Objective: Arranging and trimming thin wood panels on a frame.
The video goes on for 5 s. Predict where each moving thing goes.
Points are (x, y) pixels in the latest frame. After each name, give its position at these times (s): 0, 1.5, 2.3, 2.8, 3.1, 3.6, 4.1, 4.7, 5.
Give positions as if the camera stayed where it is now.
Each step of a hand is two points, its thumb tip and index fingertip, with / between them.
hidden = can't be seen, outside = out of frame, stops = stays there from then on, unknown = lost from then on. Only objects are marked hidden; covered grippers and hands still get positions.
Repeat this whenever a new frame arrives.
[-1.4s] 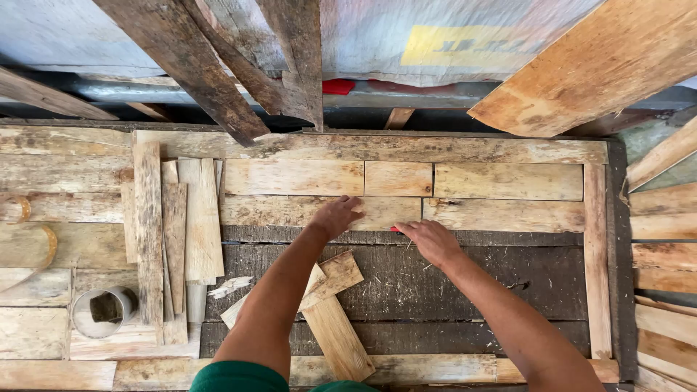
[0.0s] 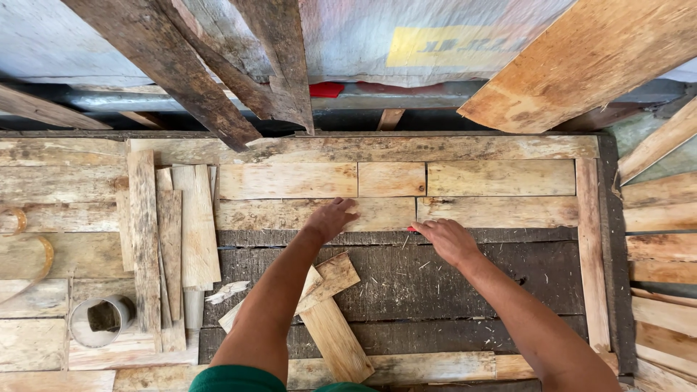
red utility knife: (413, 229) (426, 229) (422, 233) (396, 253) (387, 249) (383, 249) (392, 255) stops
thin wood sliver: hidden hidden hidden hidden hidden (367, 230) (365, 241) (378, 231) (396, 191)
left hand: (340, 226)/(360, 215) (339, 226)/(358, 216) (344, 226)/(359, 215) (343, 232)/(358, 213) (341, 230)/(345, 223) (348, 227)/(342, 226) (336, 213)/(355, 211) (339, 209)/(351, 200) (341, 207)/(352, 198)
right hand: (435, 232)/(413, 221) (450, 232)/(428, 221) (445, 241)/(425, 227) (401, 261)/(396, 250) (388, 242)/(390, 234) (385, 235)/(389, 233) (382, 248)/(384, 244) (395, 243)/(395, 241) (388, 202)/(388, 202)

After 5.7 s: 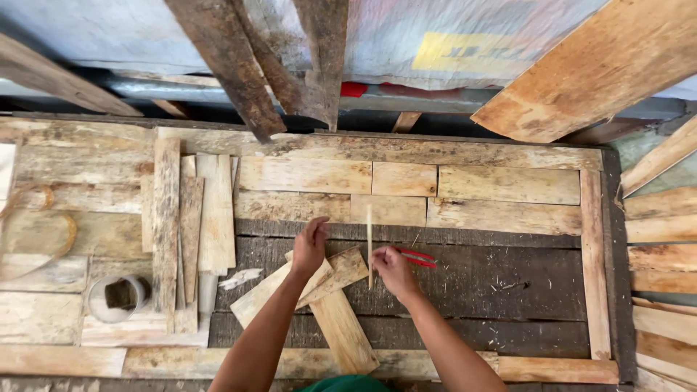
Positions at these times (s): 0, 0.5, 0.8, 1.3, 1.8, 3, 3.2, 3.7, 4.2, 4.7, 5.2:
red utility knife: (412, 257) (412, 257) (412, 257) (412, 257) (401, 248) (321, 288) (306, 289) (290, 283) (244, 266) (255, 237) (250, 237)
thin wood sliver: (369, 246) (320, 326) (314, 365) (329, 385) stops
plastic cup with sponge: (117, 297) (117, 297) (117, 297) (117, 297) (117, 297) (117, 297) (117, 297) (117, 297) (116, 288) (84, 282) (90, 284)
left hand: (320, 228)/(326, 218) (292, 288)/(295, 281) (301, 310)/(303, 306) (326, 320)/(327, 315) (348, 366)/(338, 368) (248, 310)/(248, 310) (237, 313)/(237, 311) (174, 312)/(156, 300) (115, 308)/(71, 275) (89, 300)/(29, 266) (161, 264)/(149, 252)
right hand: (371, 258)/(371, 257) (341, 346)/(343, 343) (337, 378)/(335, 374) (356, 332)/(354, 328) (399, 267)/(410, 243) (306, 296)/(311, 288) (289, 299)/(289, 290) (270, 295)/(270, 286) (220, 271)/(221, 268) (233, 240)/(242, 231) (225, 241)/(228, 246)

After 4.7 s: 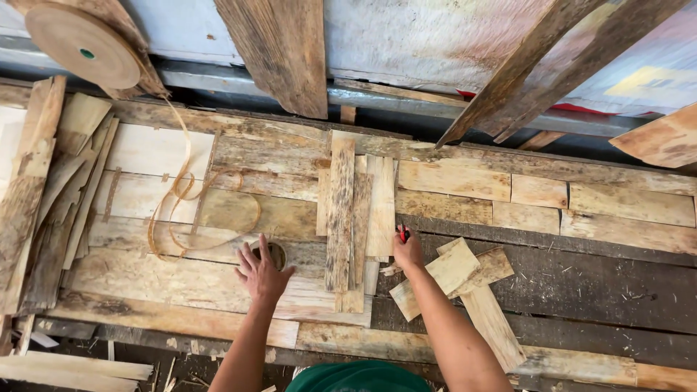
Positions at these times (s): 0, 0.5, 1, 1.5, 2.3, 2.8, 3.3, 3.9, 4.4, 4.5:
red utility knife: (403, 234) (404, 232) (398, 238) (365, 238) (405, 244) (444, 254) (414, 282) (431, 268) (478, 273) (474, 270)
bundle of narrow wood strips: (354, 215) (356, 218) (355, 221) (326, 221) stops
long whitish wood panel: (370, 275) (370, 275) (370, 275) (370, 275) (387, 226) (418, 241) (380, 258) (375, 259) (388, 263) (395, 262)
left hand: (295, 270)/(259, 234) (343, 247)/(327, 237) (346, 241)/(327, 240) (325, 241)/(302, 233) (321, 244)/(301, 233) (325, 247)/(301, 228) (361, 258)/(351, 248) (368, 265)/(370, 267) (386, 275)/(386, 276) (394, 275)/(394, 274)
right hand: (396, 232)/(399, 227) (395, 232)/(393, 237) (388, 232)/(388, 235) (356, 239)/(359, 242) (396, 239)/(397, 241) (434, 254)/(434, 252) (401, 273)/(400, 269) (431, 270)/(435, 250) (477, 276)/(481, 258) (466, 271)/(467, 261)

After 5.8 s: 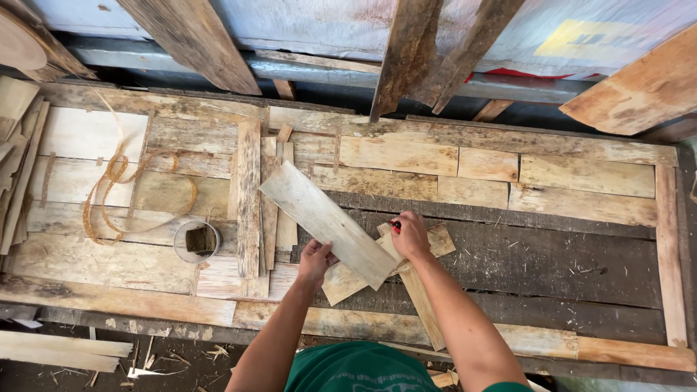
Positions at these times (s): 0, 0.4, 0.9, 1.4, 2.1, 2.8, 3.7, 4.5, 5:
red utility knife: (395, 225) (403, 219) (406, 214) (413, 209) (379, 227) (381, 221) (375, 215) (398, 209) (415, 247)
long whitish wood panel: (329, 224) (361, 213) (364, 216) (369, 222) (357, 227) (368, 214) (365, 213) (385, 205) (398, 235)
short cream wood panel: (358, 272) (358, 272) (358, 272) (358, 272) (358, 272) (358, 272) (358, 272) (365, 259) (363, 279)
left hand: (329, 241)/(330, 239) (353, 230)/(355, 230) (347, 224)/(350, 229) (341, 229)/(343, 230) (334, 231)/(338, 236) (317, 233)/(285, 229) (329, 236)/(312, 221) (375, 269)/(367, 241) (376, 300)/(391, 259)
right hand: (393, 229)/(393, 222) (390, 222)/(393, 220) (397, 220)/(400, 214) (409, 211)/(405, 202) (361, 245)/(372, 209) (371, 240)/(387, 198) (370, 235)/(376, 193) (385, 228)/(404, 186) (392, 270)/(420, 225)

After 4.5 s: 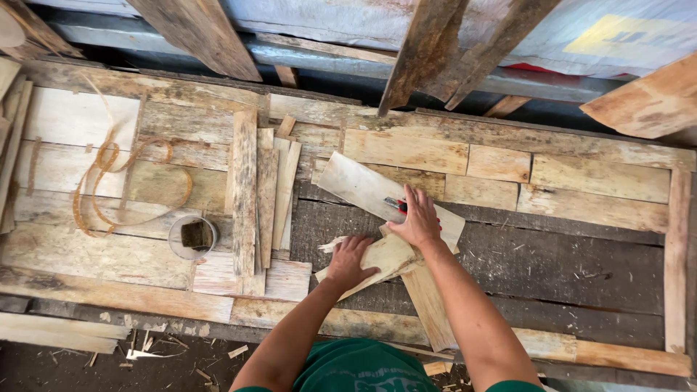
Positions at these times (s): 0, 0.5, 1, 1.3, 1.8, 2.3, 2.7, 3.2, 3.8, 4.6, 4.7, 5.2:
red utility knife: (402, 207) (420, 248) (441, 259) (438, 257) (438, 263) (415, 275) (418, 276) (444, 268) (456, 256) (409, 257) (406, 255) (400, 236)
long whitish wood panel: (389, 203) (402, 234) (397, 247) (398, 247) (396, 257) (381, 270) (368, 250) (354, 247) (375, 245) (368, 269) (366, 269) (370, 254)
short cream wood panel: (368, 265) (362, 279) (360, 282) (361, 284) (361, 309) (362, 324) (364, 315) stops
left hand: (377, 270)/(369, 240) (377, 299)/(393, 258) (380, 287)/(383, 264) (380, 283)/(384, 265) (383, 282)/(379, 275) (364, 291)/(357, 288) (358, 263)/(355, 272) (338, 254)/(341, 257) (392, 289)/(391, 290) (368, 239)/(371, 240) (364, 237)/(366, 240) (355, 224)/(361, 224)
right hand: (388, 226)/(409, 183) (395, 271)/(425, 225) (426, 260)/(448, 258) (419, 260)/(440, 260) (421, 269)/(426, 266) (403, 284)/(416, 278) (405, 281)/(414, 278) (437, 257)/(444, 262) (446, 239)/(446, 242) (391, 246)/(390, 247) (389, 242)/(390, 244) (381, 239)/(386, 241)

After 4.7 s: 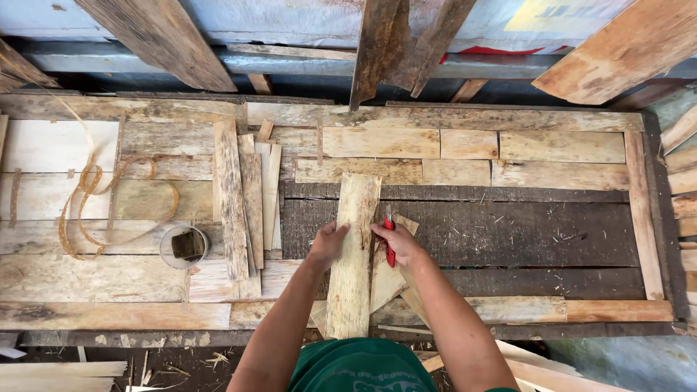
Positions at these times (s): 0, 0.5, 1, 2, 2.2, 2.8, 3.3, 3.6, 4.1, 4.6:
red utility knife: (390, 236) (381, 218) (360, 220) (351, 205) (348, 204) (348, 204) (396, 201) (421, 225) (412, 230) (414, 230)
long whitish wood panel: (354, 255) (355, 239) (362, 211) (352, 204) stops
left hand: (348, 224)/(351, 228) (338, 213)/(344, 213) (334, 204)/(339, 205) (316, 230)/(306, 210) (316, 233)/(303, 210) (318, 234)/(303, 208) (320, 233)/(305, 208) (333, 240)/(326, 214) (343, 241)/(339, 214) (341, 243)/(340, 215)
right hand: (373, 226)/(373, 229) (364, 223)/(369, 225) (342, 234)/(354, 218) (349, 226)/(349, 185) (346, 224)/(347, 184) (344, 225)/(346, 184) (388, 201)/(393, 192) (417, 221)/(422, 216) (408, 231)/(414, 219) (407, 230)/(413, 220)

